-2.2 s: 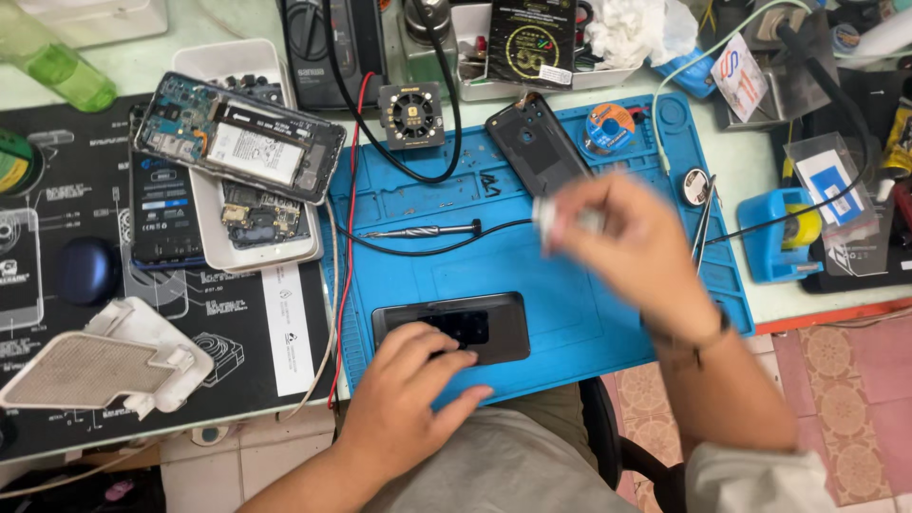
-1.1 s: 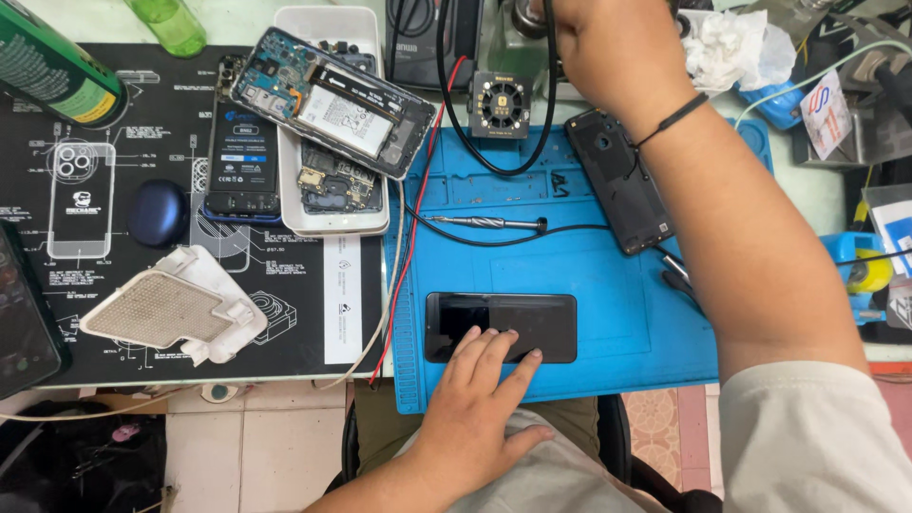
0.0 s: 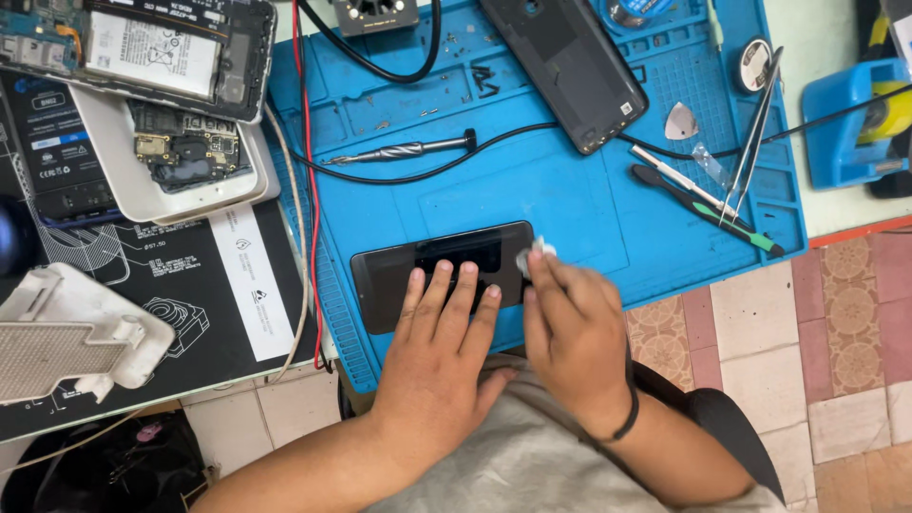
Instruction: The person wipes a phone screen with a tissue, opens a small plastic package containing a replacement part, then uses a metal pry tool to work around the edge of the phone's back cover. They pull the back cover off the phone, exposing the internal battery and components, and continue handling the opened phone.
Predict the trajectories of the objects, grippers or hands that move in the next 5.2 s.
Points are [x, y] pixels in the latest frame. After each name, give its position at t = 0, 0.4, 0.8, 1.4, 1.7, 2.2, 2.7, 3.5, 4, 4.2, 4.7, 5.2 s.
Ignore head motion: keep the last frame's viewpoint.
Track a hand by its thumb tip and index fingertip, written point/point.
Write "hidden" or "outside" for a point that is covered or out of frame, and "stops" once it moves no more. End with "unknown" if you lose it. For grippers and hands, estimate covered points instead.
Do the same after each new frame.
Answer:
crumpled white tissue: [537, 255] [544, 277] [538, 252] [374, 247] [463, 231] [442, 262] [422, 294] [398, 310] [498, 287] [445, 291] [433, 292] [429, 297]
black smartphone with glossy screen: [445, 275] [444, 276] [444, 277] [411, 297] [454, 277] [470, 267] [485, 258] [485, 261] [482, 260] [478, 258] [466, 259] [458, 266]
left hand: [510, 377]/[492, 289] [524, 388]/[494, 291] [528, 389]/[494, 290] [548, 398]/[505, 297] [543, 396]/[509, 295] [459, 269]/[448, 263] [480, 243]/[459, 200] [483, 248]/[465, 213] [490, 240]/[470, 203] [488, 236]/[466, 203] [478, 240]/[456, 212] [473, 250]/[450, 222]
right hand: [532, 288]/[533, 248] [537, 305]/[527, 260] [540, 294]/[528, 253] [432, 276]/[376, 257] [482, 265]/[428, 242] [459, 267]/[425, 248] [431, 348]/[397, 320] [439, 344]/[393, 328] [507, 320]/[462, 308] [482, 327]/[437, 315] [478, 330]/[436, 314] [466, 336]/[426, 316]

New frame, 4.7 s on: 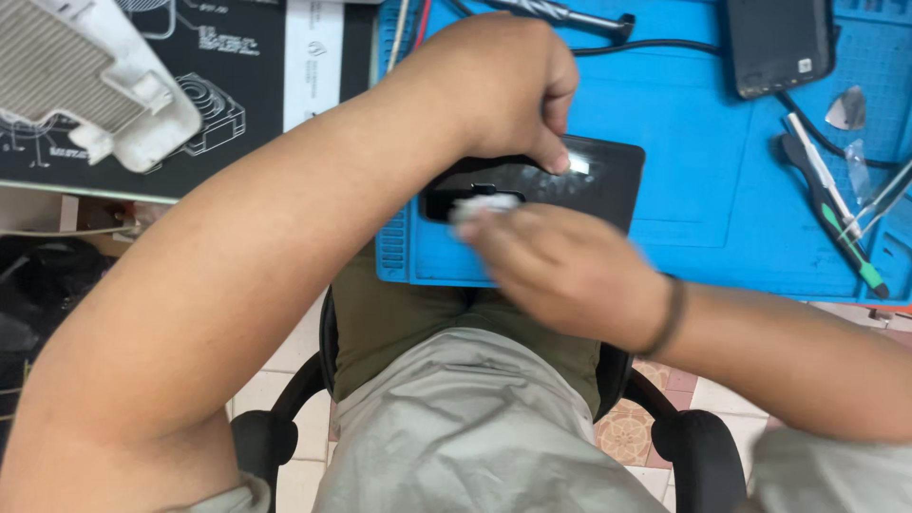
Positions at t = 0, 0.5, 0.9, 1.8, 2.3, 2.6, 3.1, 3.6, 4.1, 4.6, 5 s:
crumpled white tissue: [483, 209] [482, 211] [610, 239] [609, 247] [627, 199] [623, 219] [729, 148] [769, 95] stops
clear zip bag with white wipes: hidden hidden hidden hidden hidden hidden hidden outside outside outside [776, 251]
left hand: [554, 169]/[543, 129] [548, 176]/[534, 137] [543, 174]/[533, 133] [538, 322]/[547, 222] [531, 326]/[547, 228] [538, 329]/[551, 227] [542, 335]/[549, 272] [448, 403]/[447, 372] [467, 303]/[453, 284] [477, 329]/[467, 302] [674, 342]/[666, 303]
right hand: [521, 264]/[488, 227] [504, 267]/[474, 226] [614, 281]/[578, 249] [601, 285]/[603, 238] [614, 226]/[614, 170] [616, 237]/[615, 177] [704, 206]/[696, 177] [862, 213]/[872, 201] outside outside [662, 317]/[688, 307]

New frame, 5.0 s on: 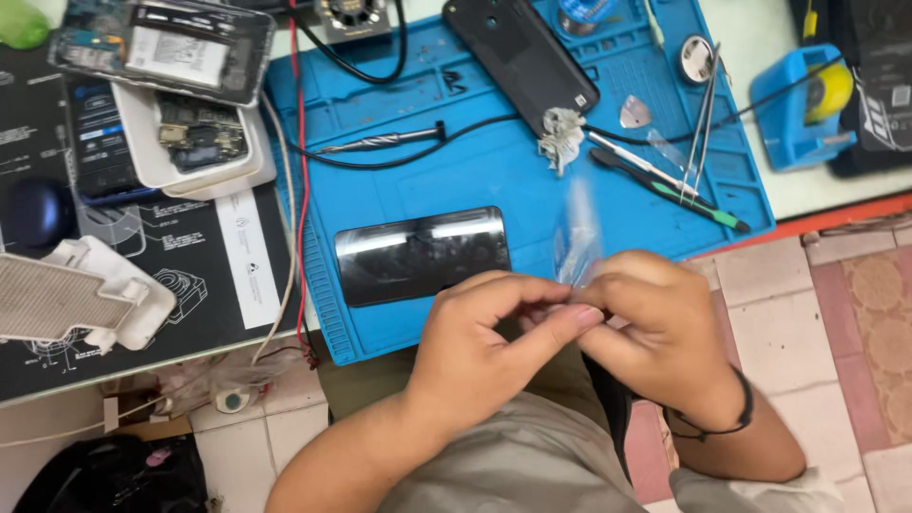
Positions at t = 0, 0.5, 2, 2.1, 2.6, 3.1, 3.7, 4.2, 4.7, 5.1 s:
clear zip bag with white wipes: [577, 239] [519, 273] [555, 258] [559, 256] [555, 198] [585, 198] [573, 203] [556, 221] [548, 228] [547, 243]
small blue and white sachet: hidden hidden [543, 267] [545, 264] [554, 234] [561, 208] [546, 220] [536, 235] [533, 241] [537, 254]
left hand: [577, 332]/[563, 304] [523, 331]/[534, 324] [539, 316]/[532, 309] [534, 302]/[526, 296] [528, 251]/[516, 246] [534, 200]/[547, 206] [537, 223]/[510, 231] [529, 233]/[520, 232] [495, 217]/[489, 237] [508, 236]/[497, 245]
right hand: [574, 316]/[587, 301] [541, 352]/[550, 337] [560, 299]/[577, 296] [561, 289]/[577, 292] [572, 246]/[555, 233] [634, 212]/[637, 203] [595, 218]/[603, 201] [572, 242]/[580, 230] [587, 242]/[588, 233] [580, 248]/[561, 227]

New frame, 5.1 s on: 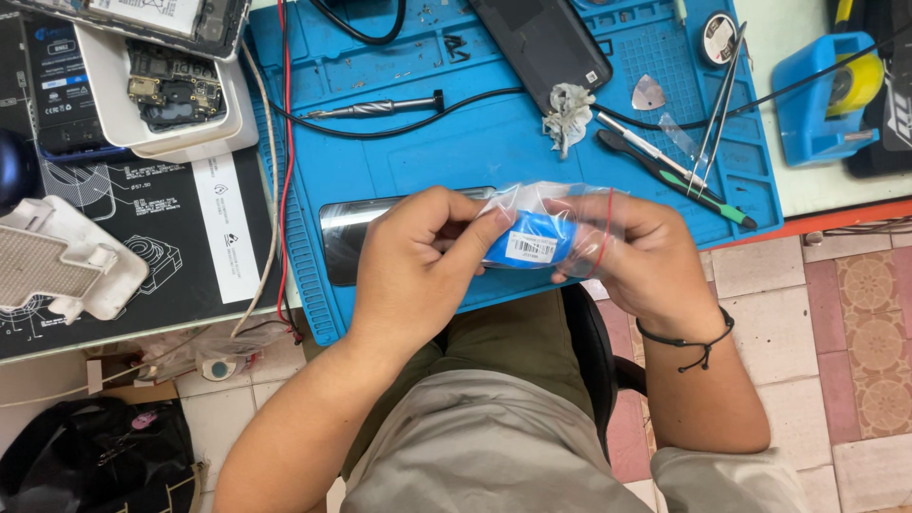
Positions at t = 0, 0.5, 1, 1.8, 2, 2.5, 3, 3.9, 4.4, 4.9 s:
clear zip bag with white wipes: [544, 228] [440, 169] [264, 195] [244, 203] stops
small blue and white sachet: [533, 239] [623, 163] [572, 184] [540, 217] [474, 254] [451, 256] [408, 275] [390, 280] [403, 297] [416, 272]
left hand: [503, 219]/[491, 227] [388, 181]/[387, 181] [205, 223]/[176, 214] [435, 300]/[409, 262] [489, 261]/[502, 243] [454, 262]/[475, 248] [409, 282]/[431, 261] [407, 284]/[414, 267] [421, 298]/[425, 281] [434, 275]/[438, 256]
right hand: [578, 236]/[559, 212] [647, 181]/[649, 173] [602, 189]/[614, 179] [557, 259]/[579, 229] [517, 301]/[524, 272] [699, 158]/[701, 142] [643, 158]/[641, 141] [633, 177]/[628, 167] outside outside

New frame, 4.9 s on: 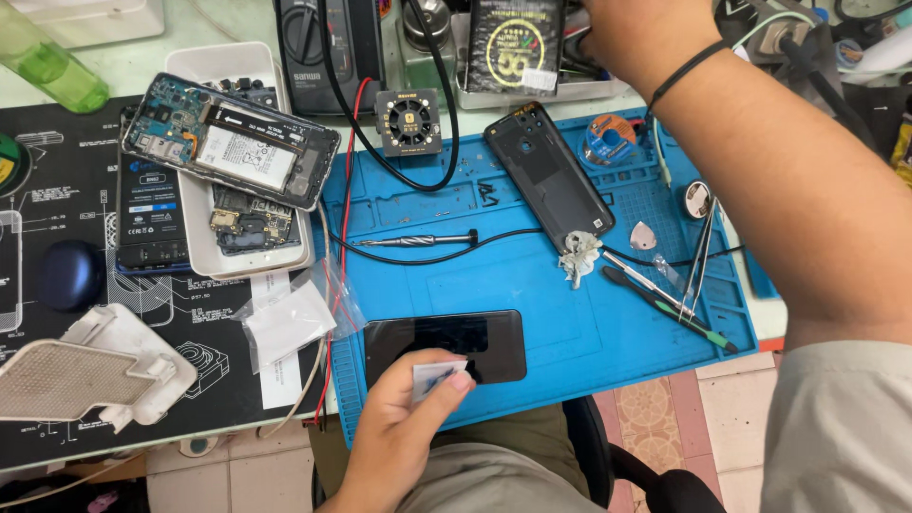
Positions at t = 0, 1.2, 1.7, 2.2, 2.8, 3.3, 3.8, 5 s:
small blue and white sachet: [439, 379] [459, 353] [510, 337] [539, 351] [511, 341] [527, 313] [555, 285] [448, 278]
black-handled scissors: hidden hidden [711, 300] [640, 384] [616, 343] [587, 334] [606, 351] [567, 330]
left hand: [457, 384]/[459, 363] [470, 344]/[479, 336] [521, 344]/[532, 332] [552, 358]/[561, 356] [503, 328]/[522, 337] [531, 327]/[525, 280] [564, 300]/[559, 282] [470, 409]/[455, 351]

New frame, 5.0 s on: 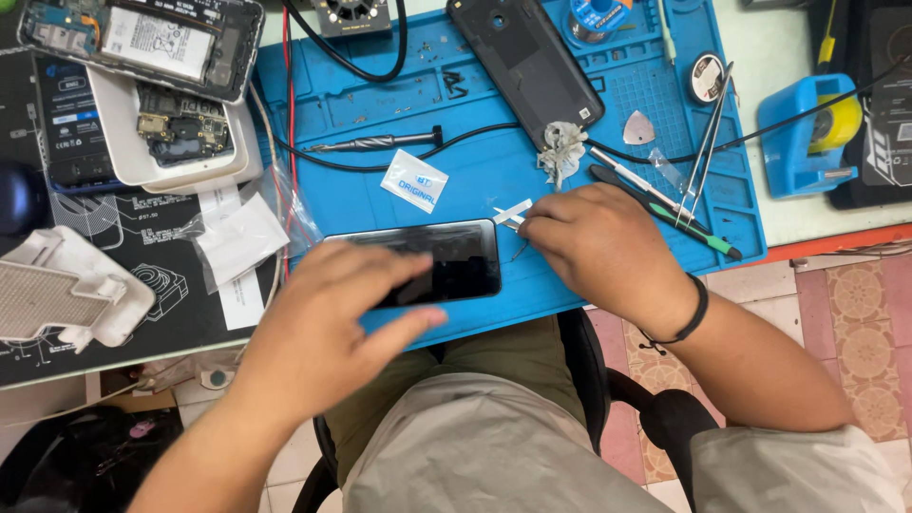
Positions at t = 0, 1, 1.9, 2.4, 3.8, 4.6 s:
black-handled scissors: [533, 228] [563, 262] stops
black phone back cover: [524, 64] [552, 50] [456, 140] [420, 151] [412, 209] [446, 226]
left hand: [435, 320]/[418, 261] [429, 280]/[411, 217] [434, 160]/[454, 139] [416, 190]/[436, 168] [421, 235]/[447, 204] [431, 233]/[462, 201]
right hand: [538, 245]/[530, 234] [618, 62]/[619, 43] [575, 209]/[595, 148] [461, 189]/[441, 138] [421, 171]/[399, 106] [432, 183]/[407, 144]

